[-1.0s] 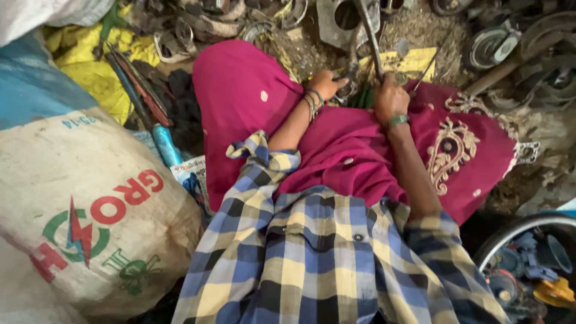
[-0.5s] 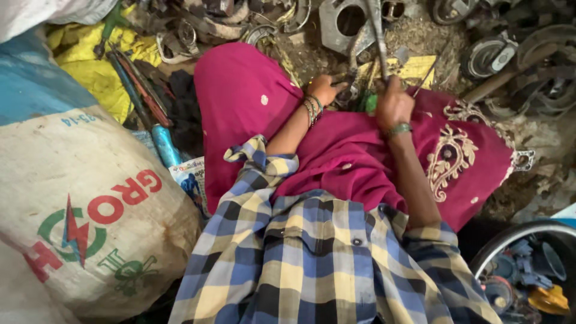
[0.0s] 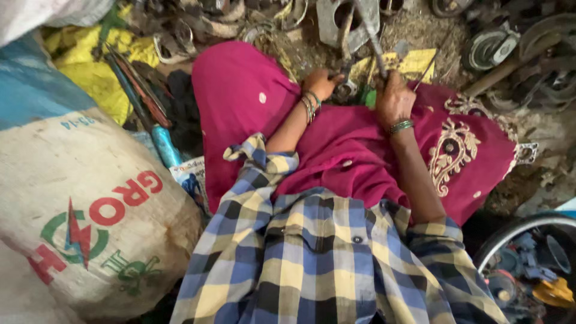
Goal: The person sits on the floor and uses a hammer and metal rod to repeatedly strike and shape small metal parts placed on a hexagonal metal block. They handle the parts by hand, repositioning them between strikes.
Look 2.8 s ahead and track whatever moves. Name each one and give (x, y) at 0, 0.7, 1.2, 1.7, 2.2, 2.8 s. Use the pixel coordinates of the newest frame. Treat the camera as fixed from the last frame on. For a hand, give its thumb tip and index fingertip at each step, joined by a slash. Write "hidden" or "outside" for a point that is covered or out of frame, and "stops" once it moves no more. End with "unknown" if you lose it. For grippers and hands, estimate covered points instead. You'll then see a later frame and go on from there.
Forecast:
long curved flat metal bar: (373, 38) (389, 39) (386, 38) (385, 36) (400, 36) (424, 39)
left hand: (353, 71)/(341, 70) (352, 72)/(342, 73) (350, 74)/(337, 74) (344, 76)/(329, 76) (343, 81)/(330, 79) (341, 82)/(331, 78)
right hand: (378, 76)/(389, 74) (381, 76)/(388, 71) (382, 75)/(389, 76) (381, 72)/(389, 75) (389, 69)/(392, 77) (400, 64)/(410, 65)

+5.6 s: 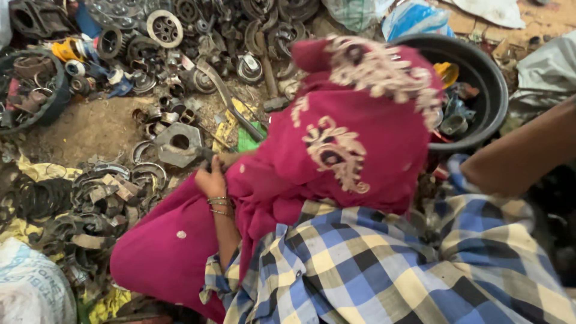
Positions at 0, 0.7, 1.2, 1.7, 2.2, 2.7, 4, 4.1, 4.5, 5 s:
curved rusty metal part with dark ends: (219, 160) (232, 169) (212, 154) (254, 124) (229, 135) (222, 133) (215, 148) (214, 147) (219, 143) (229, 137)
left hand: (218, 156)/(216, 159) (242, 176)/(243, 174) (222, 159)/(223, 164) (258, 133)/(254, 128) (224, 131)/(224, 125) (229, 135)/(230, 131) (216, 148)/(220, 140) (215, 147)/(219, 141) (220, 143)/(223, 139) (217, 139)/(227, 138)

